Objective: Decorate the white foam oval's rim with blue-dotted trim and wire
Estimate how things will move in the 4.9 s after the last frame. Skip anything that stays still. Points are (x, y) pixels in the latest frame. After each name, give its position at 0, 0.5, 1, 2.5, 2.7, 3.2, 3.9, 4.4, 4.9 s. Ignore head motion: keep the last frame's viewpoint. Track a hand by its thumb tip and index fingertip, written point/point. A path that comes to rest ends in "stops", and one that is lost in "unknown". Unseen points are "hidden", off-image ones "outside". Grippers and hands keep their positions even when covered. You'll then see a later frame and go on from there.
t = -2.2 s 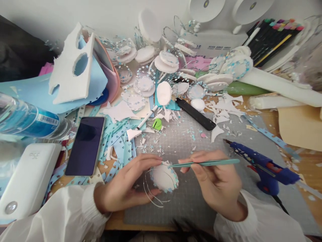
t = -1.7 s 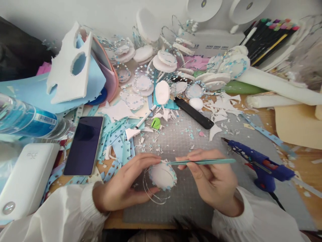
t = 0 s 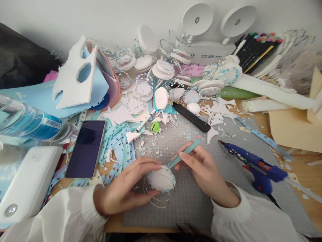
white foam oval with blue trim and wire loops: (162, 179) (159, 183) (156, 180) (158, 186) (160, 187) stops
teal tweezers: (184, 154) (180, 153) (179, 153) (230, 177) (215, 190) (176, 196) (178, 203) (184, 226) hidden
left hand: (156, 192)/(162, 168) (158, 211)/(160, 165) (159, 208)/(158, 162) (158, 212)/(163, 171) (151, 210)/(155, 169) (144, 200)/(139, 194) (145, 220)/(137, 201) (149, 240)/(139, 214) outside
right hand: (181, 153)/(180, 154) (177, 151)/(176, 155) (176, 151)/(176, 156) (210, 173)/(215, 171) (193, 187)/(195, 184) (165, 201)/(167, 197) (166, 210)/(168, 207) (174, 234)/(174, 240) unknown

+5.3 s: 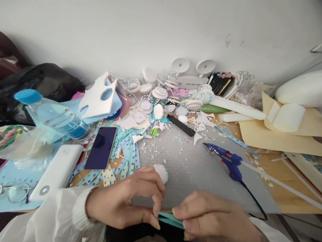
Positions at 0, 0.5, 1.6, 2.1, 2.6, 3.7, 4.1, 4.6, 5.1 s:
teal tweezers: (179, 221) (238, 203) (170, 141) (172, 142) (177, 141) (165, 158) (168, 156) stops
left hand: (163, 230)/(156, 219) (154, 212)/(146, 209) (135, 140)/(139, 144) (135, 141)/(139, 141) (139, 144)/(143, 145) (149, 152)/(148, 156) (148, 150)/(148, 155) (148, 152)/(148, 155) (150, 153)/(147, 157)
right hand: (192, 241)/(183, 231) (251, 206)/(246, 203) (168, 141)/(167, 144) (168, 142)/(168, 143) (169, 140)/(171, 143) (162, 160)/(160, 158) (164, 158)/(164, 156) stops

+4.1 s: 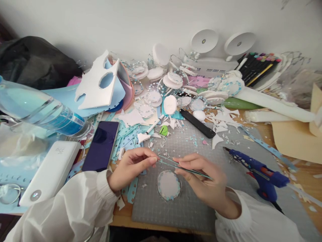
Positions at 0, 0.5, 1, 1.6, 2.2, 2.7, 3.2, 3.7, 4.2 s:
teal tweezers: (185, 169) (185, 167) (185, 167) (185, 166) (188, 166) (188, 167) (188, 167) (188, 165) (164, 162)
left hand: (158, 158)/(157, 163) (158, 161)/(157, 163) (160, 163)/(156, 166) (161, 164)/(156, 167) (160, 162)/(158, 164) (161, 163)/(158, 167) (160, 164)/(159, 167) (160, 164)/(160, 168) (155, 159)/(158, 171)
right hand: (179, 170)/(180, 169) (180, 170)/(182, 169) (178, 171)/(181, 170) (179, 168)/(181, 167) (183, 166)/(185, 167) (181, 166)/(183, 169) (181, 167)/(184, 169) (183, 164)/(186, 166) (177, 178)/(168, 177)

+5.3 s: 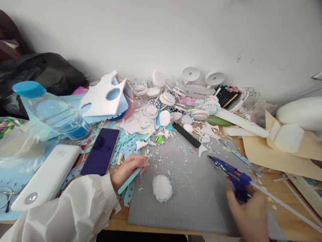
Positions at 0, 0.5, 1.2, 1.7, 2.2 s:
teal tweezers: (131, 179) (134, 179) (137, 182) stops
blue hot glue gun: (234, 175) (259, 173) (186, 161) (185, 162) (189, 162)
left hand: (148, 163)/(139, 174) (150, 166)/(140, 176) (152, 172)/(141, 182) stops
right hand: (226, 183)/(235, 183) (229, 170)/(243, 190) (183, 168)/(190, 178) (183, 168)/(189, 178) (186, 166)/(187, 164)

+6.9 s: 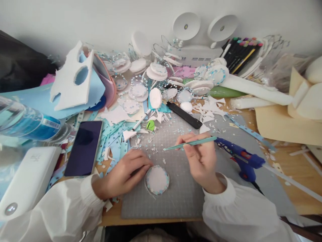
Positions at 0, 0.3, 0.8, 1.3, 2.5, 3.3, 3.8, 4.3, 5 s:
white foam oval with blue trim and wire loops: (157, 179) (159, 183) (161, 167) (160, 175) (160, 177) (160, 177) (160, 177) stops
teal tweezers: (192, 143) (191, 143) (191, 148) (186, 153) (182, 154) (183, 153) (182, 154) (182, 153) (178, 151)
left hand: (147, 166)/(155, 168) (150, 171)/(154, 171) (148, 168)/(147, 170) (150, 170)/(148, 173) stops
right hand: (186, 145)/(188, 145) (185, 145)/(187, 145) (188, 149)/(190, 149) (180, 155)/(182, 154) (177, 155)/(179, 154) (178, 155)/(179, 154) (177, 156)/(179, 155) (177, 156)/(178, 155) (176, 152)/(176, 152)

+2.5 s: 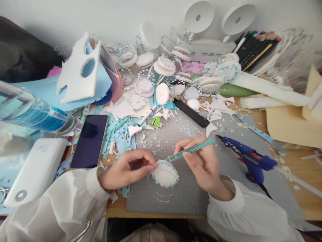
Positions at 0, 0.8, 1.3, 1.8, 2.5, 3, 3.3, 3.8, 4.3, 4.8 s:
teal tweezers: (190, 151) (192, 150) (191, 151) (190, 150) (186, 148) (194, 159) (194, 151) (192, 147) (190, 150) (191, 152)
right hand: (185, 152)/(188, 151) (186, 152)/(188, 151) (185, 153)/(187, 152) (185, 153)/(187, 152) (183, 148)/(184, 149) (185, 162)/(186, 160) (189, 154)/(190, 152) (190, 147)/(189, 145) (186, 151)/(187, 151) (185, 154)/(186, 153)

